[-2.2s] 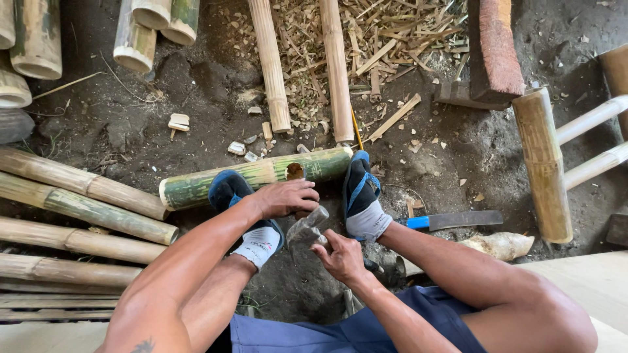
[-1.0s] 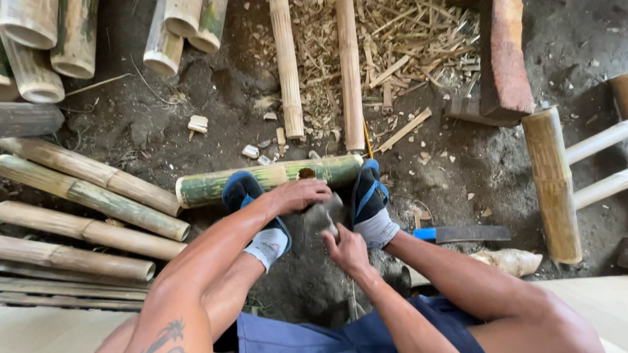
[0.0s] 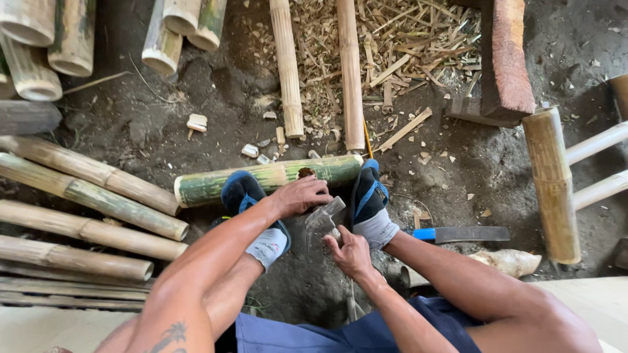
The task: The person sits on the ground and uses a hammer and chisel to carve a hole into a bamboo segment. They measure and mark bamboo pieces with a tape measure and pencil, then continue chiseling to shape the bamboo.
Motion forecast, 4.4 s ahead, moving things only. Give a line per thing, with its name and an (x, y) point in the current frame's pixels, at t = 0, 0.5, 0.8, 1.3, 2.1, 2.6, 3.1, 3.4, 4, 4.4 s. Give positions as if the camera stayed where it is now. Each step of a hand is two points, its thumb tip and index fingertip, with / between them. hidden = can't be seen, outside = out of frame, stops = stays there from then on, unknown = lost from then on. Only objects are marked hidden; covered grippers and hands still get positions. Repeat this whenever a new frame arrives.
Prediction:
claw hammer: (334, 233) (336, 231) (340, 229) (340, 229) (339, 233) (326, 234) (306, 232) (307, 228) (315, 218) (331, 203)
dark-handled chisel: hidden hidden hidden hidden hidden (295, 198) (291, 193) (299, 187) (285, 151) (276, 129)
left hand: (308, 200)/(330, 200) (323, 202)/(337, 195) (321, 199)/(338, 195) (324, 194)/(336, 190) (294, 207)/(311, 205) (283, 199)/(307, 195) (289, 197)/(304, 189) (293, 190)/(306, 180) (293, 185)/(314, 181) (274, 141)/(269, 117)
right hand: (325, 235)/(337, 232) (326, 233)/(338, 235) (332, 233)/(340, 229) (333, 228)/(340, 227) (332, 229)/(337, 232) (318, 237)/(332, 242) (299, 237)/(318, 234) (299, 232)/(319, 229) (307, 223)/(322, 224) (322, 203)/(334, 206)

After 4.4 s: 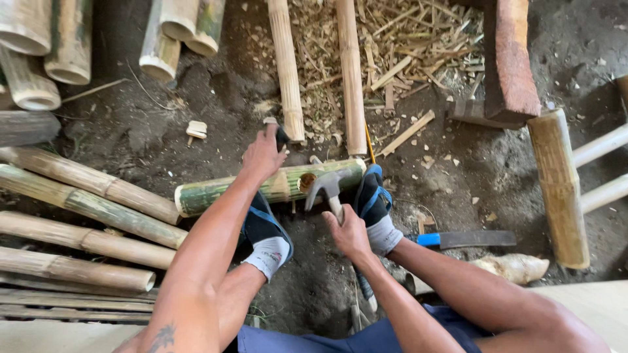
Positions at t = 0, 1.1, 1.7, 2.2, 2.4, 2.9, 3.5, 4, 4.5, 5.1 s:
claw hammer: (337, 211) (394, 183) (394, 221) (422, 238) (469, 275) (471, 278) (336, 220) (338, 231) stops
dark-handled chisel: (281, 137) (256, 119) stops
thin pale bamboo pole: (351, 73) (372, 83) (351, 152) (314, 202) (331, 205) (326, 188) (343, 256) (341, 224) (384, 241) (370, 147)
left hand: (280, 149)/(274, 126) (359, 137)/(355, 137) (371, 148)/(336, 113) (327, 196)/(323, 158) (337, 207)/(337, 153) (338, 201)/(331, 140) (390, 225)/(353, 191) (388, 228)/(352, 202) (414, 266)/(421, 233) (465, 294)/(477, 252)
right hand: (327, 211)/(339, 213) (380, 179)/(382, 187) (381, 213)/(383, 222) (405, 232)/(404, 223) (445, 268)/(451, 249) (432, 283)/(448, 273) (333, 224)/(343, 220) (321, 204)/(321, 178) (333, 210)/(350, 186) (388, 209)/(367, 193)

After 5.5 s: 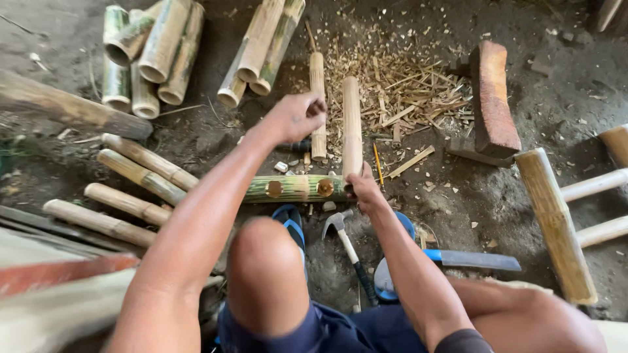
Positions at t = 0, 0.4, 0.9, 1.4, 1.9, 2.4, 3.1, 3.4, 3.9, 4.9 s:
green bamboo segment with two holes: (298, 188) (300, 180) (338, 143) (386, 96) (398, 108) (387, 146) (358, 103) (328, 128) (263, 176) (198, 153)
thin pale bamboo pole: (352, 132) (356, 104) (352, 122) stops
left hand: (320, 126)/(319, 120) (301, 194)/(305, 164) (336, 171)/(333, 129) (375, 137)/(370, 82) (376, 150)/(384, 95) (360, 112)/(368, 125) (367, 131)/(357, 104) (305, 117)/(297, 119) (241, 170)/(233, 174) (263, 165)/(253, 145)
right hand: (349, 179)/(360, 162) (360, 153)/(371, 142) (341, 163)/(348, 158) (375, 132)/(396, 108) (365, 152)/(392, 123) (412, 149)/(382, 135) (385, 127)/(357, 112) (325, 154)/(318, 146) (347, 182)/(343, 186) (273, 165)/(285, 154)

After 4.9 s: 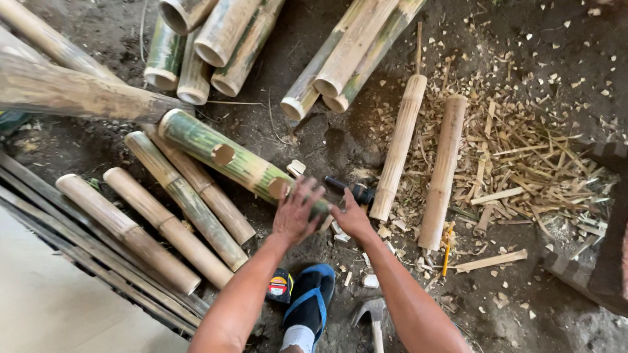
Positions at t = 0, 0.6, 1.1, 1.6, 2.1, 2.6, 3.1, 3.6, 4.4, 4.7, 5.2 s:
green bamboo segment with two holes: (245, 169) (252, 171) (268, 147) (273, 136) (283, 144) stops
thick tan bamboo segment: (359, 41) (359, 41) (359, 41) (378, 26) (377, 72) (368, 121) (407, 167) (450, 264) (389, 267) (396, 262) (384, 274)
yellow pencil: (446, 255) (446, 255) (446, 255) (446, 255) (446, 255) (446, 255) (446, 255) (446, 255) hidden hidden (464, 252)
left hand: (319, 213)/(315, 185) (287, 197)/(315, 186) (300, 175)/(331, 160) (349, 113)/(326, 83) (360, 139)/(349, 139) (340, 210)/(345, 205) (366, 257)/(348, 204) (385, 321)/(433, 269) (345, 293)/(374, 252) (353, 269)/(389, 251) (366, 281)/(394, 257)
right hand: (330, 208)/(349, 192) (337, 209)/(334, 212) (352, 188)/(352, 186) (354, 181)/(366, 172) (382, 165)/(365, 166) (367, 197)/(357, 197) (376, 279)/(379, 258) (443, 329)/(438, 308) (416, 312)/(412, 303) (470, 311)/(474, 309) (451, 278)/(452, 270)

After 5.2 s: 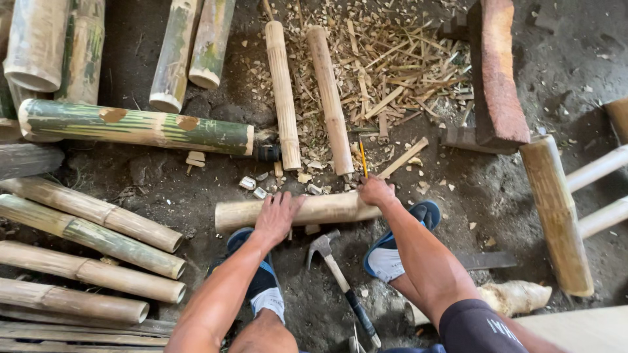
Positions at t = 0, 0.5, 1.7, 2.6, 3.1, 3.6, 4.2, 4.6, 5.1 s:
yellow pencil: (363, 160) (380, 153) (235, 249) (314, 215) (400, 175) (346, 204) (335, 213) (338, 212) (331, 211)
tape measure with yellow blade: (222, 278) (222, 278) hidden (280, 253) (280, 233) (202, 249) (201, 255) (233, 232) (229, 229)
left hand: (289, 223)/(301, 190) (286, 216)/(301, 192) (218, 281)/(212, 254) (308, 248)/(304, 218) (292, 213)/(282, 203) (214, 224)/(204, 218) (218, 229)/(200, 220) (253, 219)/(241, 207) (246, 228)/(243, 222)
right hand: (363, 186)/(363, 180) (376, 170)/(383, 162) (256, 255)/(255, 253) (315, 234)/(313, 225) (390, 186)/(391, 192) (349, 197)/(346, 186) (321, 210)/(317, 204) (315, 210)/(316, 207) (308, 211)/(313, 209)

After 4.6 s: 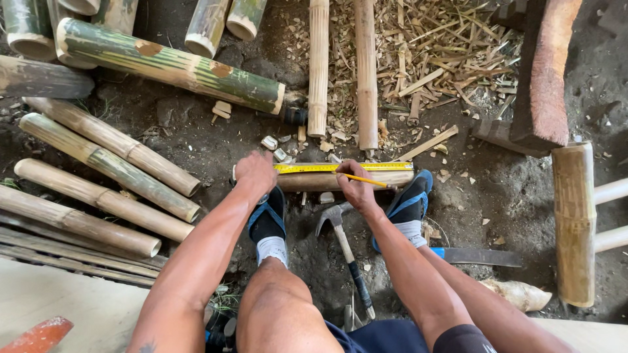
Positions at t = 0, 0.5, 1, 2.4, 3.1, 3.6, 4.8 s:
yellow pencil: (364, 179) (355, 178) (356, 178) (369, 184) (358, 183) (357, 187) (371, 166)
tape measure with yellow blade: (253, 180) (249, 178) (249, 177) (288, 200) (294, 201) stops
left hand: (273, 171)/(263, 157) (265, 180)/(262, 173) (266, 177)/(263, 174) (302, 178)/(286, 167) (307, 178)/(286, 167) stops
right hand: (340, 174)/(341, 171) (331, 173)/(336, 172) (330, 177)/(336, 178) (354, 171)/(355, 168) (343, 170)/(344, 167) (343, 172)/(344, 167) (348, 169)/(353, 170)

